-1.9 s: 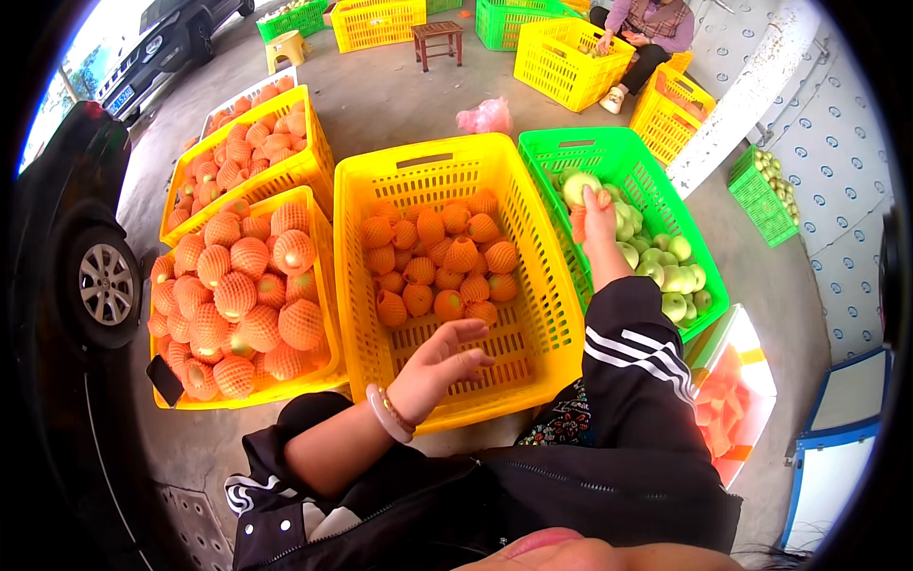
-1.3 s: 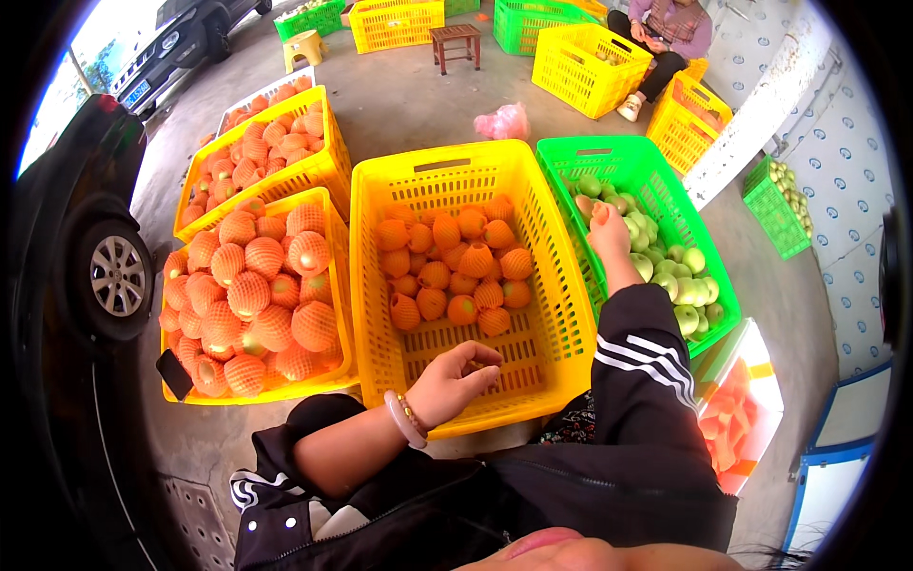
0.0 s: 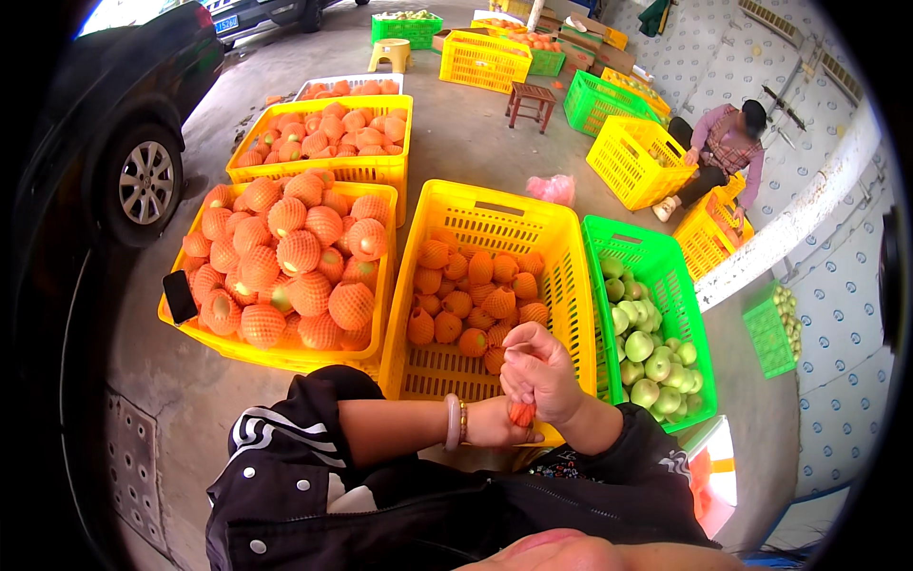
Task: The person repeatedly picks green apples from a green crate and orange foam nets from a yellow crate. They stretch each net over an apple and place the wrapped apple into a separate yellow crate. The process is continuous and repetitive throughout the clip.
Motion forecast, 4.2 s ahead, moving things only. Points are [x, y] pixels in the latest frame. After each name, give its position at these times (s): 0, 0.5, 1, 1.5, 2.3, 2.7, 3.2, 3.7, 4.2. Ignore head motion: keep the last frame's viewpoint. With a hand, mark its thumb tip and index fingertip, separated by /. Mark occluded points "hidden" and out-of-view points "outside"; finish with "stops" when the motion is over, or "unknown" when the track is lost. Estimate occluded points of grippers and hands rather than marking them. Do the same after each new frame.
orange foam net: [522, 408] [528, 339] [689, 480] hidden hidden hidden hidden hidden hidden
green fruit: [496, 360] [496, 360] [496, 360] [496, 360] [489, 368] [475, 346] [496, 306] [523, 345] [515, 361]
orange foam net: [496, 360] [496, 360] [496, 360] [496, 360] [489, 368] [475, 346] [497, 304] [526, 341] [522, 357]
left hand: [542, 438]/[530, 436] [523, 390]/[527, 382] [526, 444]/[519, 438] [454, 462]/[460, 449] [467, 442]/[470, 435] [465, 389]/[465, 377] [488, 289]/[512, 290] [503, 319]/[536, 332] [518, 344]/[533, 334]
right hand: [513, 350]/[508, 344] [503, 356]/[491, 354] [697, 487]/[690, 486] [602, 348]/[606, 324] [482, 380]/[486, 354] [473, 367]/[483, 331] [501, 342]/[518, 279] [524, 351]/[536, 305] [523, 352]/[518, 327]

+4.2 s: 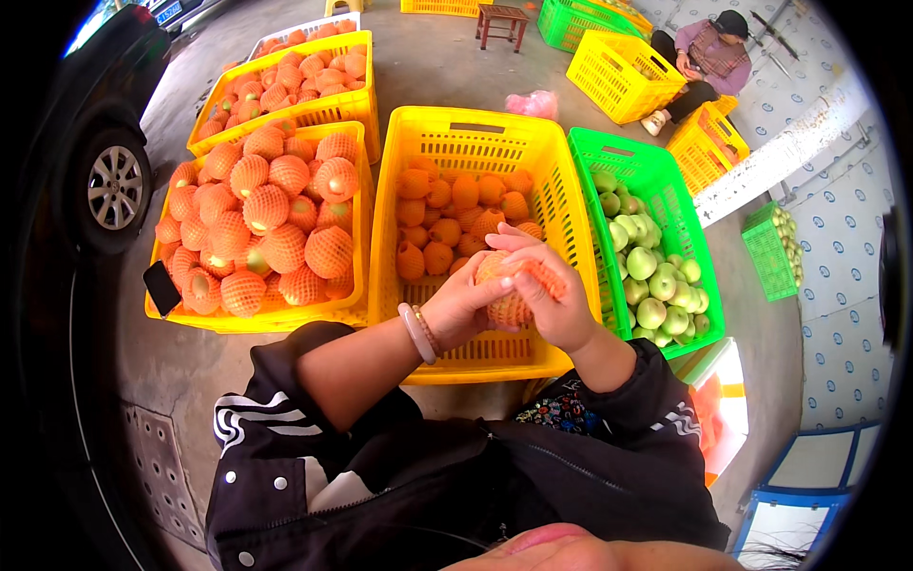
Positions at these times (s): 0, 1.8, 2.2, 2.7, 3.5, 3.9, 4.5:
green fruit: [506, 290] [490, 269] [486, 279] [668, 279] [703, 403] [683, 284] [676, 251]
orange foam net: [514, 285] [547, 240] [516, 262] [693, 295] [713, 417] [690, 290] [672, 262]
left hand: [508, 270]/[525, 257] [457, 227]/[499, 236] [458, 232]/[492, 232] [443, 232]/[481, 243] [459, 256]/[472, 263] [470, 270]/[477, 272] [496, 285]/[493, 288]
right hand: [515, 279]/[506, 251] [531, 244]/[522, 244] [494, 282]/[496, 254] [672, 281]/[675, 262] [713, 401]/[709, 404] [671, 280]/[690, 281] [664, 262]/[675, 259]

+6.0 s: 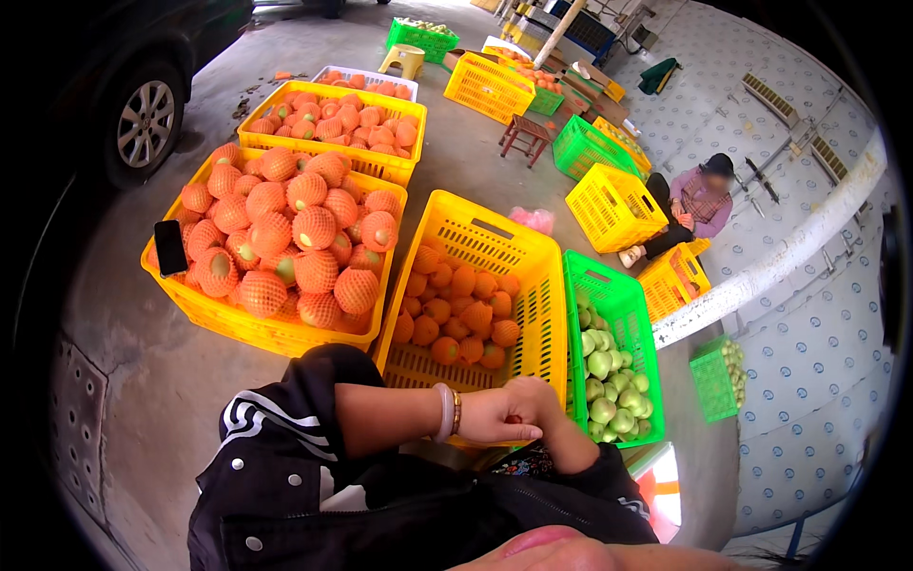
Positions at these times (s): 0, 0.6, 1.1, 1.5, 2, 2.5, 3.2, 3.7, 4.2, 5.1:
green fruit: [445, 350] [445, 350] [445, 350] [445, 350] [446, 351] [441, 354] [518, 348] [506, 351] [504, 335] [522, 348]
orange foam net: [445, 350] [445, 350] [445, 350] [445, 350] [446, 351] [441, 354] [518, 350] [507, 352] [504, 333] [502, 337]
left hand: [538, 438]/[521, 438] [536, 425]/[543, 415] [510, 432]/[507, 424] [436, 439]/[438, 426] [445, 422]/[449, 407] [447, 420]/[450, 406] [511, 400]/[507, 308] [507, 355]/[499, 322] [493, 329]/[491, 306] [472, 307]/[482, 303]
right hand: [512, 416]/[506, 410] [616, 499]/[632, 499] [577, 352]/[585, 334] [505, 362]/[510, 351] [444, 366]/[446, 340] [433, 359]/[445, 344] [531, 339]/[496, 327] [523, 343]/[493, 338] [512, 351]/[482, 355] [519, 356]/[485, 339]

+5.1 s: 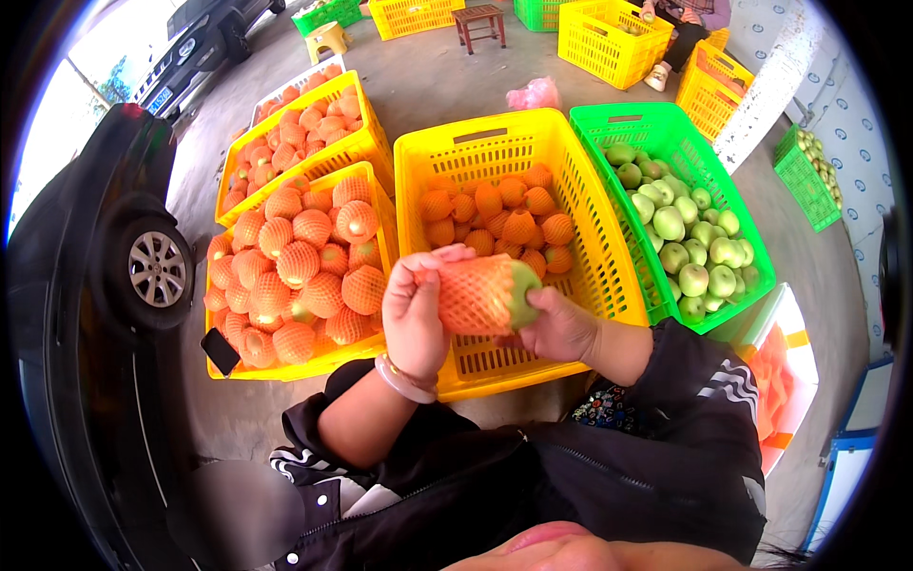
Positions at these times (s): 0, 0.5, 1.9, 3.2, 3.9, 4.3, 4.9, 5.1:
green fruit: [506, 295] [515, 381] [713, 219] hidden hidden hidden hidden hidden
orange foam net: [474, 295] [473, 325] [458, 316] [523, 325] [532, 333] [515, 304] [513, 284] [496, 318]
left hand: [436, 270]/[442, 262] [491, 298]/[475, 256] [488, 307]/[495, 314] [546, 335]/[542, 343] [548, 374]/[551, 367] [545, 326]/[546, 329] [528, 319]/[509, 270] [532, 330]/[538, 309]
right hand: [528, 291]/[490, 284] [542, 398]/[476, 355] [706, 212]/[721, 219] [526, 294]/[505, 256] [507, 334]/[502, 336] [527, 287]/[506, 263] [515, 307]/[502, 301] [504, 348]/[484, 318]

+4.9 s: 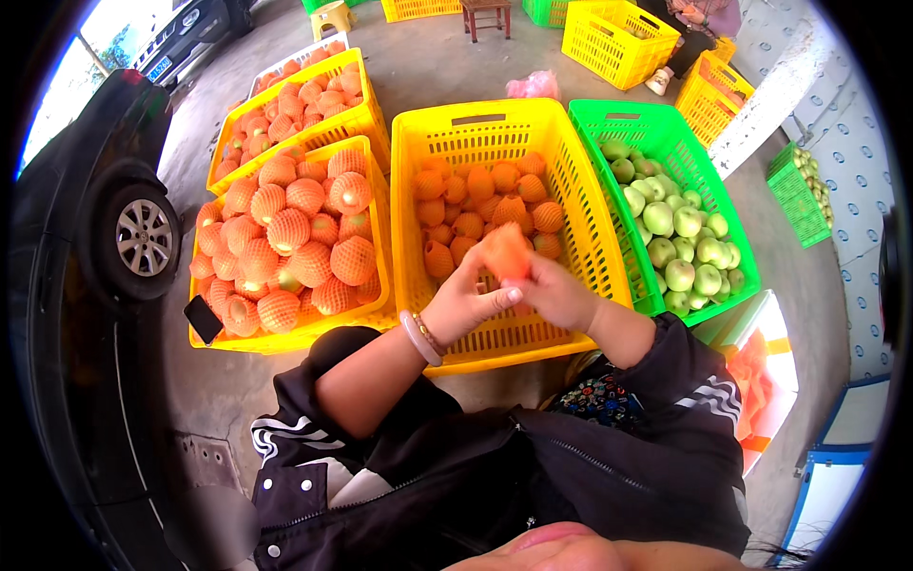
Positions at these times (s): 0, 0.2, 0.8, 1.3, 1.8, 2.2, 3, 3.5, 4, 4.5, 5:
orange foam net: [506, 256] [487, 287] [515, 278] [748, 346] hidden hidden hidden hidden hidden hidden hidden
green fruit: [509, 213] [509, 213] [509, 213] [509, 213] [509, 213] [509, 213] [501, 222] [466, 193] [513, 245] [504, 258] [611, 193]
orange foam net: [509, 213] [509, 213] [509, 213] [509, 213] [509, 213] [509, 213] [501, 222] [466, 193] [513, 242] [498, 244] [431, 249]
left hand: [518, 293]/[501, 246] [522, 304]/[529, 284] [505, 289]/[510, 271] [538, 343]/[539, 338] [533, 358]/[531, 349] [485, 380]/[486, 356] [461, 369]/[465, 339] [485, 325]/[479, 305] [536, 291]/[519, 203] [480, 208]/[486, 201] [404, 195]/[424, 219]
right hand: [506, 281]/[492, 275] [492, 321]/[474, 290] [521, 276]/[525, 269] [763, 328]/[758, 334] [721, 243]/[720, 238] [530, 198]/[538, 179] [509, 243]/[518, 218] [484, 181]/[471, 186] [549, 219]/[498, 231] [542, 231]/[493, 247] [631, 175]/[606, 177]

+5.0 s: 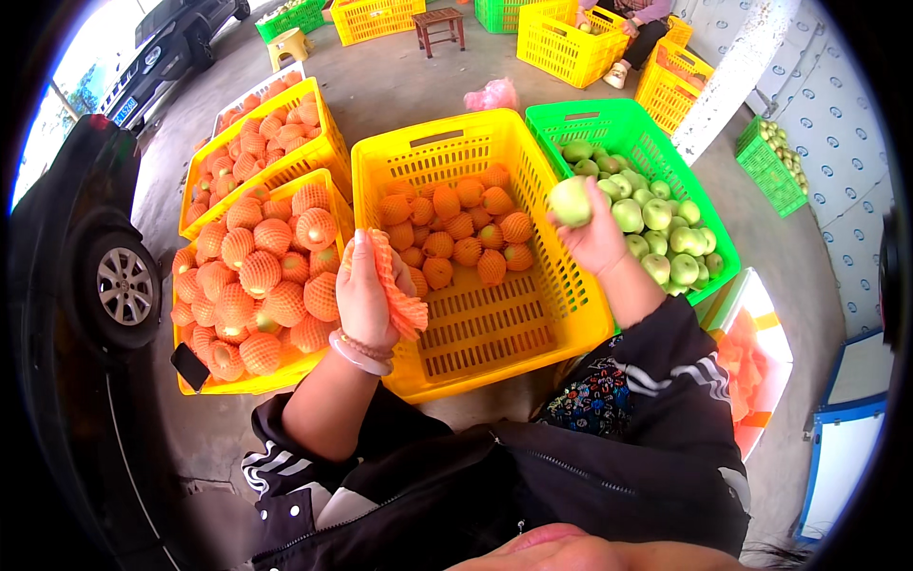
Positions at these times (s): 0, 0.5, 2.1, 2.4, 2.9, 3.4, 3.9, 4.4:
green fruit: [572, 201] [653, 227] hidden hidden hidden hidden hidden hidden
orange foam net: [394, 285] [413, 299] hidden [465, 340] [497, 289] [486, 283] [482, 292] [492, 312]
left hand: [362, 234]/[384, 255] [387, 248]/[408, 265] [470, 286]/[473, 315] [453, 275]/[452, 313] [496, 314]/[496, 294] [496, 319]/[483, 294] [500, 310]/[495, 293] [516, 341]/[511, 329]
right hand: [591, 180]/[567, 184] [655, 207]/[655, 217] [464, 350]/[467, 344] [468, 340]/[473, 334] [510, 260]/[497, 235] [492, 299]/[494, 267] [490, 295]/[496, 276] [471, 328]/[459, 301]

